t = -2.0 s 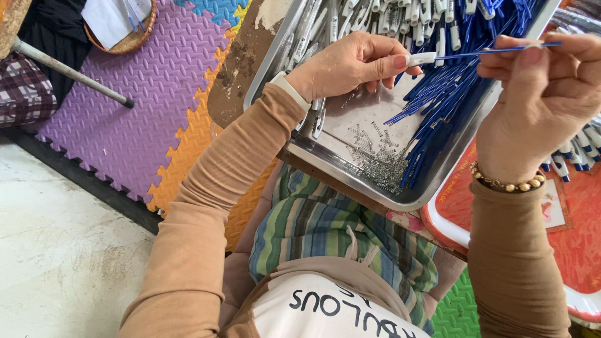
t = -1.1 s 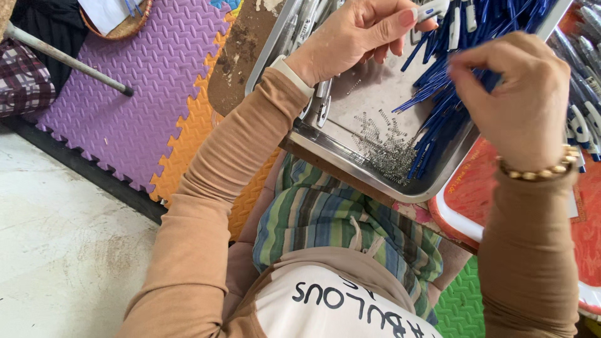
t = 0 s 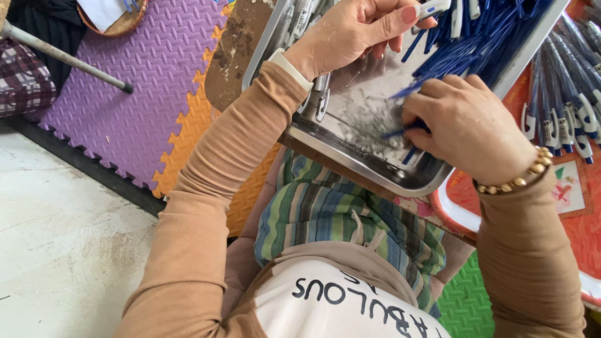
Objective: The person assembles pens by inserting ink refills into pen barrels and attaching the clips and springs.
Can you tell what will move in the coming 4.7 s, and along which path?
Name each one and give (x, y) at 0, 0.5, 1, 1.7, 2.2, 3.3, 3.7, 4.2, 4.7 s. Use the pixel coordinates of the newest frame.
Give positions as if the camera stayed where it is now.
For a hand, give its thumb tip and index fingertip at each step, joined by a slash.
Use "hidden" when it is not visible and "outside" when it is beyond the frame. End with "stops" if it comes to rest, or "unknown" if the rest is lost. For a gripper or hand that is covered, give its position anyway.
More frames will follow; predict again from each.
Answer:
white and clear pen barrel: (429, 9) (431, 12) (431, 26) (428, 40) (434, 34) stops
blue pen plunger: hidden (409, 86) (463, 34) (464, 37) (488, 24) (466, 31) (470, 29) hidden hidden
left hand: (413, 17)/(419, 34) (416, 19)/(417, 37) (418, 35)/(434, 42) (416, 46)/(432, 38) (418, 48)/(441, 24) (418, 53)/(440, 28) stops
right hand: (408, 135)/(417, 123) (428, 100)/(424, 85) (488, 38)/(468, 27) (481, 31)/(472, 27) (505, 14)/(529, 18) (481, 17)/(494, 25) (477, 19)/(490, 21) (459, 26)/(464, 23) (466, 23)/(458, 20)

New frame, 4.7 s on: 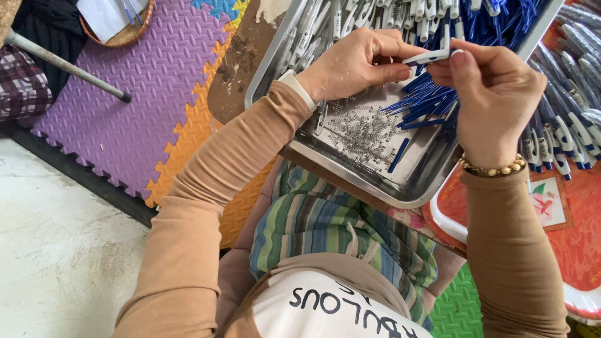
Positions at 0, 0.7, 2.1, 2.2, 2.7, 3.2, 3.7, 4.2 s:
left hand: (412, 74)/(430, 53) (412, 76)/(431, 54) (417, 77)/(441, 56) (417, 77)/(443, 56) (415, 77)/(438, 58) (413, 78)/(438, 59) (413, 79)/(439, 58) (417, 76)/(442, 56)
right hand: (455, 50)/(448, 47) (463, 44)/(458, 51) (481, 43)/(475, 45) (483, 42)/(476, 46) (479, 44)/(481, 56) (468, 46)/(468, 58) (471, 47)/(470, 52) (478, 45)/(475, 49)

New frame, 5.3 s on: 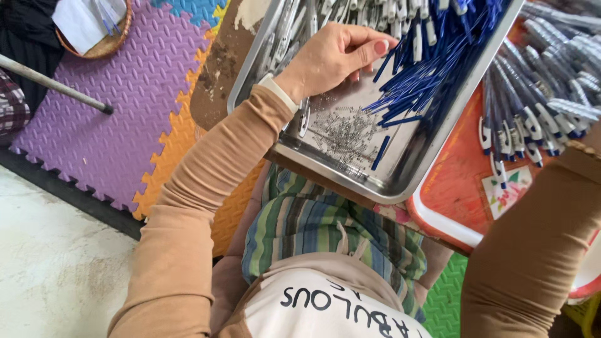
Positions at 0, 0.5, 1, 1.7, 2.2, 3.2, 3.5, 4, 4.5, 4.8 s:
white and clear pen barrel: hidden hidden hidden (330, 51) (399, 54) (411, 68) (411, 67) (411, 66) (408, 66) (407, 61)
left hand: (386, 49)/(397, 47) (377, 36)/(392, 34) (345, 63)/(336, 66) (325, 56)/(321, 66) (409, 54)/(421, 40) (404, 73)/(418, 63) (403, 72)/(417, 63) (404, 72)/(419, 62) (401, 72)/(415, 59) (400, 70)/(413, 56)

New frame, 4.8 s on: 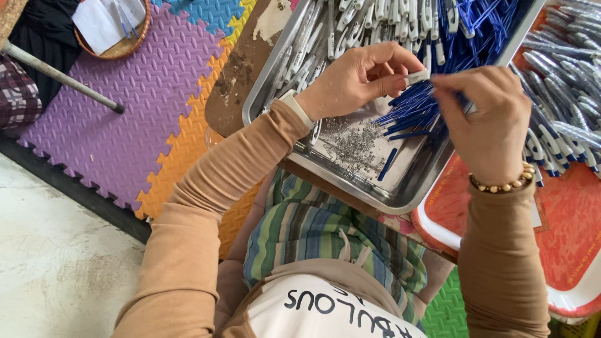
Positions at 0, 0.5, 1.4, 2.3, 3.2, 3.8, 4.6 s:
blue pen plunger: hidden hidden hidden (394, 137) (443, 90) (452, 89) (445, 75)
left hand: (407, 86)/(419, 74) (406, 80)/(420, 69) (407, 88)/(419, 80) (404, 74)/(417, 61) (406, 81)/(419, 70) (408, 86)/(419, 78) (407, 96)/(420, 83)
right hand: (433, 87)/(434, 79) (403, 115)/(406, 112) (534, 62)/(562, 62) (396, 132)/(398, 126) (447, 81)/(453, 64) (447, 84)/(442, 80) (454, 67)/(467, 43)

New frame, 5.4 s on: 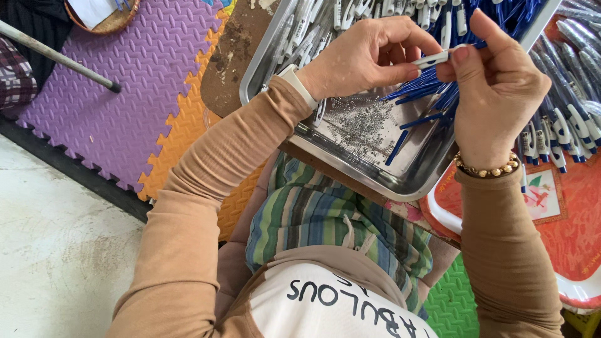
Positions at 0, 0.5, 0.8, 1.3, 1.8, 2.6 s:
white and clear pen barrel: (429, 60) (432, 57) (430, 56) (447, 50) (444, 54) (445, 58)
left hand: (424, 73)/(438, 56) (424, 74)/(441, 51) (424, 70)/(441, 49) (420, 67)/(437, 64) (419, 73)/(434, 71) (418, 76)/(434, 71)
right hand: (463, 42)/(475, 16) (457, 40)/(461, 40) (447, 45)/(447, 45) (490, 32)/(482, 33) (486, 34)/(479, 40) (482, 39)/(479, 51)

